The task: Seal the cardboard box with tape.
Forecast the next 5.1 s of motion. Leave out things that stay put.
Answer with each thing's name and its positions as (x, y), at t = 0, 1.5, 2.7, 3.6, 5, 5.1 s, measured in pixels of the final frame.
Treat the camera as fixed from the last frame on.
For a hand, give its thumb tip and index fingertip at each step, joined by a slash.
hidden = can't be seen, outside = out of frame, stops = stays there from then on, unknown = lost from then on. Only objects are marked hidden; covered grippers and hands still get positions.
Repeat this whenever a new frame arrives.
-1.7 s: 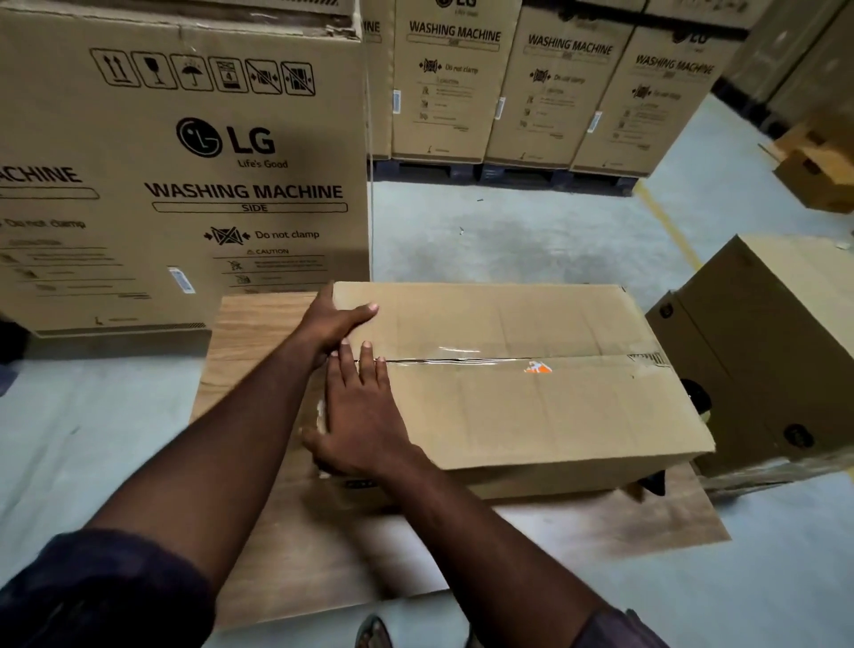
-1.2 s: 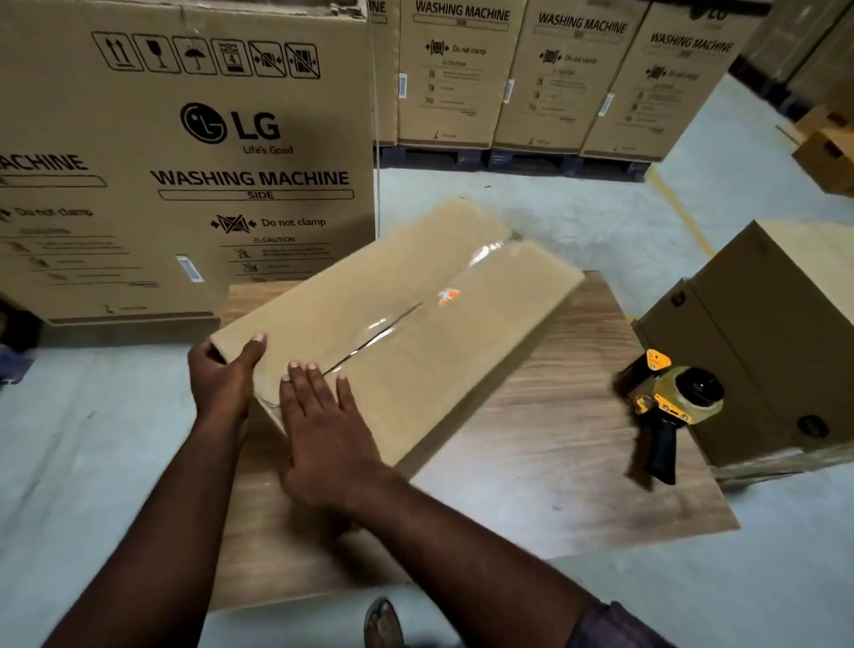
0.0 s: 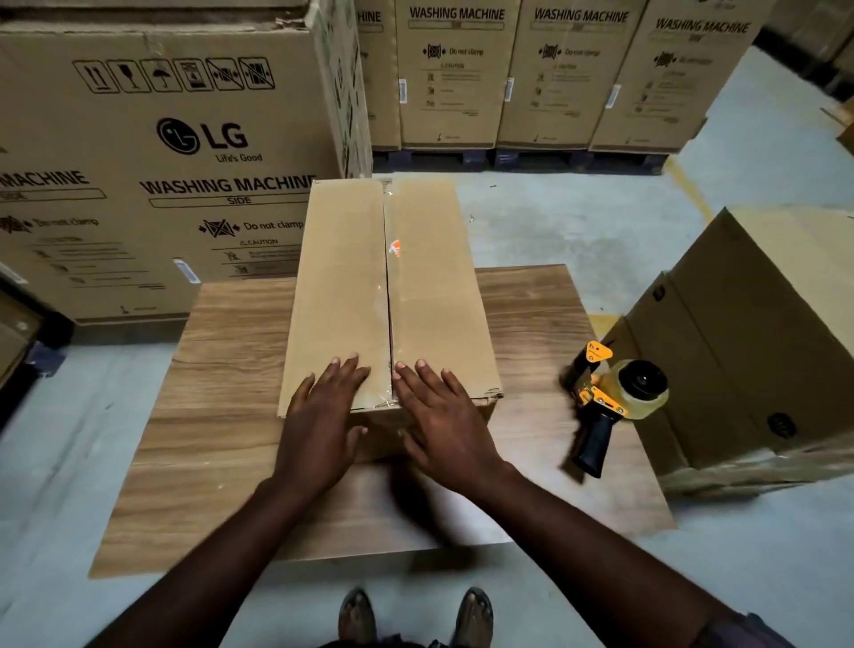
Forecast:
orange and black tape dispenser: (612, 394) (546, 235) (349, 374) (358, 384) (443, 384) (463, 378)
left hand: (364, 433)/(365, 370) (367, 395)/(365, 376) (296, 427)/(305, 425) (288, 425)/(295, 437) (394, 455)/(386, 400) (398, 456)/(389, 397)
right hand: (404, 432)/(398, 375) (505, 285)/(513, 297) (396, 399)/(421, 396) (408, 399)/(425, 387) (488, 399)/(507, 398) (501, 399)/(516, 394)

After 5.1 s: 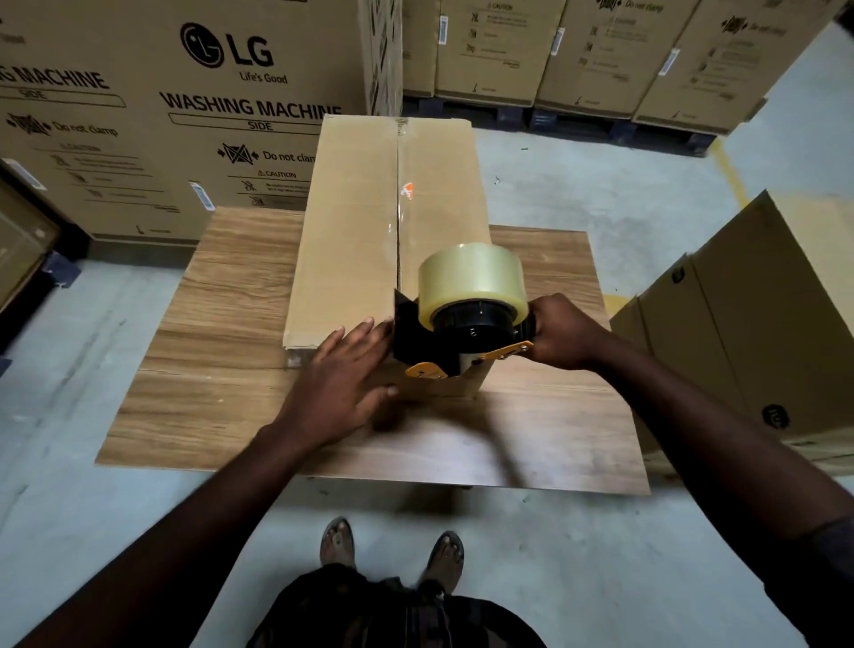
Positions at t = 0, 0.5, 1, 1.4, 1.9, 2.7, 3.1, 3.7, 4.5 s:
orange and black tape dispenser: (466, 321) (547, 320) (590, 326) (553, 335) (567, 366) stops
left hand: (393, 386)/(391, 330) (468, 381)/(461, 327) (471, 367)/(473, 329) (477, 367)/(474, 327) (473, 367)/(474, 326) (476, 372)/(473, 329) (468, 357)/(473, 332) (468, 350)/(470, 340) (414, 365)/(425, 331)
right hand: (501, 346)/(516, 345) (570, 345)/(565, 337) (602, 352)/(601, 356) (575, 371)/(602, 371) (564, 418)/(571, 424) (499, 340)/(487, 331) (464, 356)/(490, 331) (485, 346)/(480, 317) (474, 361)/(473, 341)

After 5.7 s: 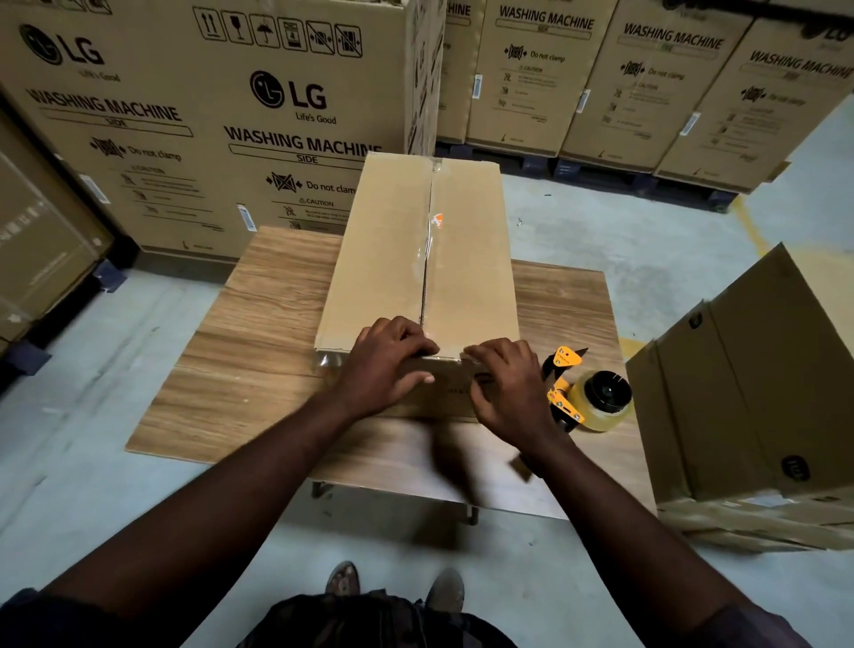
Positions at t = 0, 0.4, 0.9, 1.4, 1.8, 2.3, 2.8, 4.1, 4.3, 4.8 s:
left hand: (430, 374)/(433, 348) (377, 372)/(394, 342) (356, 368)/(369, 340) (345, 363)/(345, 338) (330, 364)/(309, 349) (322, 391)/(320, 379) (313, 374)/(301, 330) (357, 388)/(353, 330) (359, 388)/(354, 331) (359, 366)/(357, 341)
right hand: (478, 376)/(470, 353) (450, 371)/(449, 356) (416, 372)/(404, 349) (376, 361)/(380, 347) (359, 359)/(366, 345) (327, 361)/(333, 341) (344, 365)/(339, 333) (431, 391)/(487, 366) (418, 428)/(454, 405) (481, 317)/(519, 337)

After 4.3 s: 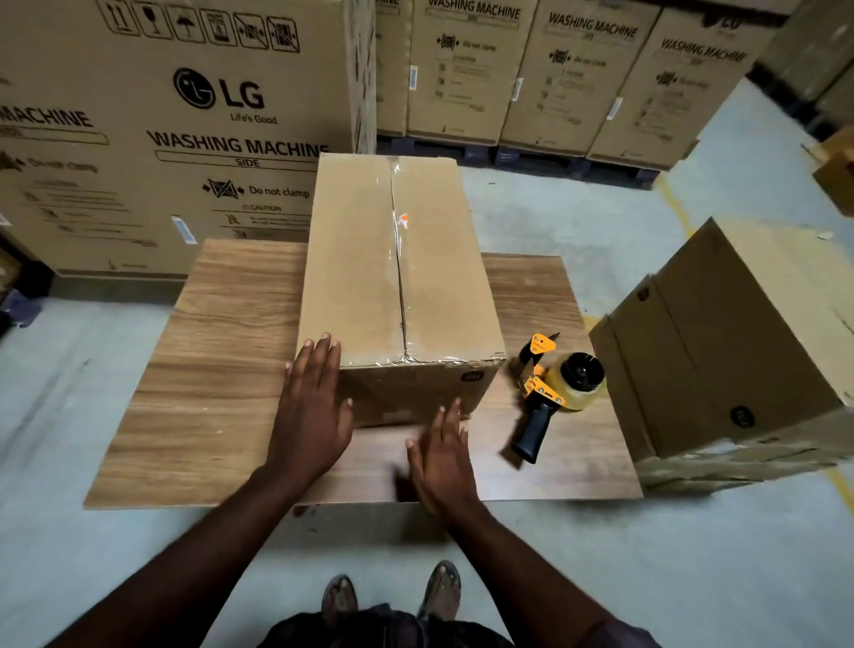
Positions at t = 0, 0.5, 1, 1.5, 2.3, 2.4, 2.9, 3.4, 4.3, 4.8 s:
brown cardboard box: (399, 278) (391, 278) (309, 300) (330, 291) (376, 270) (384, 265) (381, 263) (394, 276) (381, 268) (381, 268)
orange and black tape dispenser: (555, 386) (555, 386) (555, 386) (555, 386) (555, 386) (555, 386) (555, 386) (555, 386) (562, 377) (555, 244)
left hand: (349, 404)/(336, 346) (348, 383)/(341, 356) (387, 405)/(395, 405) (347, 355)/(355, 331) (322, 382)/(318, 350) (321, 368)/(326, 346) (290, 321)/(281, 296) (381, 378)/(369, 352) (374, 371)/(371, 353) (387, 292)/(412, 305)
right hand: (413, 436)/(443, 406) (463, 317)/(500, 332) (380, 351)/(419, 323) (432, 367)/(459, 292) (458, 255)/(490, 244) (407, 276)/(440, 255) (320, 371)/(346, 311) (460, 392)/(434, 326) (520, 393)/(529, 408) (506, 311)/(511, 311)

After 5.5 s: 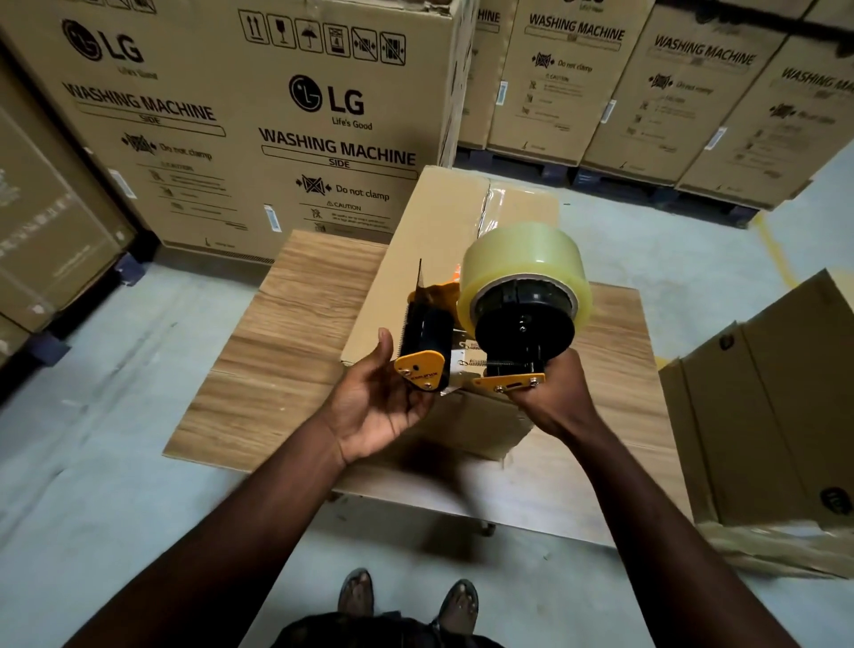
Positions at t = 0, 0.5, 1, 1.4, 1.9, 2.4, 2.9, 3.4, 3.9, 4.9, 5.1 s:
orange and black tape dispenser: (496, 323) (442, 336) (422, 345) (421, 345) (431, 359) (542, 391) (615, 414) (636, 426) (589, 434) (604, 445) (604, 445)
left hand: (394, 339)/(429, 356) (328, 352)/(341, 354) (339, 368)/(339, 378) (344, 355)/(356, 363) (357, 345)/(350, 339) (441, 412)/(461, 371) (473, 422)/(469, 366) (520, 444)/(530, 388) (529, 454)/(530, 388) (511, 401)/(521, 385) (511, 404)/(520, 385)
right hand: (491, 378)/(491, 362) (478, 378)/(496, 383) (466, 381)/(480, 379) (464, 383)/(479, 379) (482, 396)/(507, 400) (574, 420)/(581, 424) (642, 435)/(647, 443) (660, 450)/(661, 455) (619, 472)/(634, 478) (554, 411)/(544, 393) (551, 413)/(548, 395)

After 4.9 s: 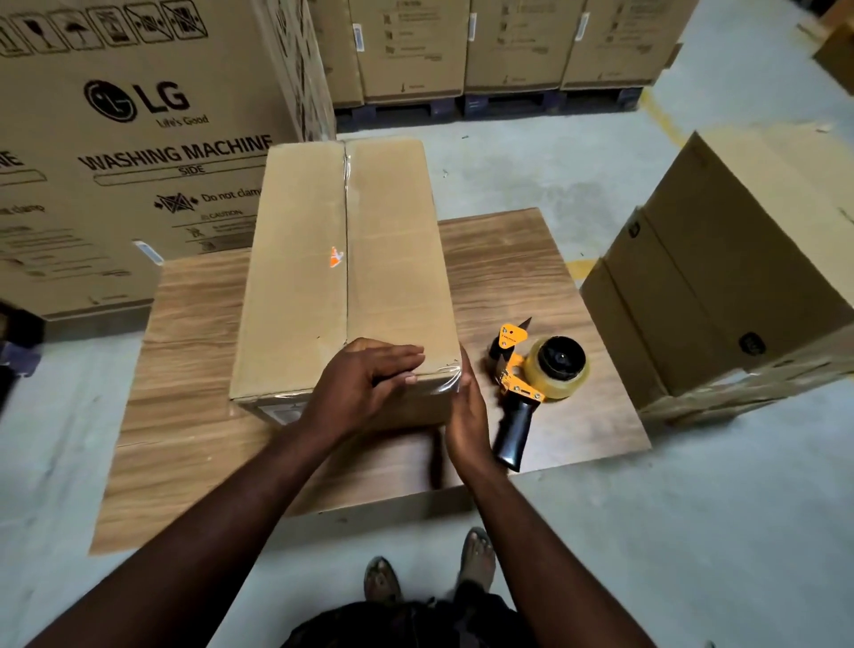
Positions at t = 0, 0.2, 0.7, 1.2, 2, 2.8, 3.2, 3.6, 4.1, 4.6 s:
left hand: (415, 376)/(422, 355) (416, 379)/(422, 356) (415, 387)/(424, 356) (405, 391)/(412, 361) (349, 405)/(355, 370) (284, 406)/(287, 378) (250, 404)/(258, 380) (245, 407)/(218, 393) (271, 449)/(240, 411) (252, 441)/(223, 397)
right hand: (461, 369)/(456, 350) (459, 373)/(460, 351) (471, 372)/(468, 342) (433, 385)/(432, 359) (432, 381)/(414, 372) (346, 398)/(333, 380) (311, 401)/(303, 377) (261, 399)/(268, 381) (271, 413)/(266, 377) (285, 418)/(265, 376)

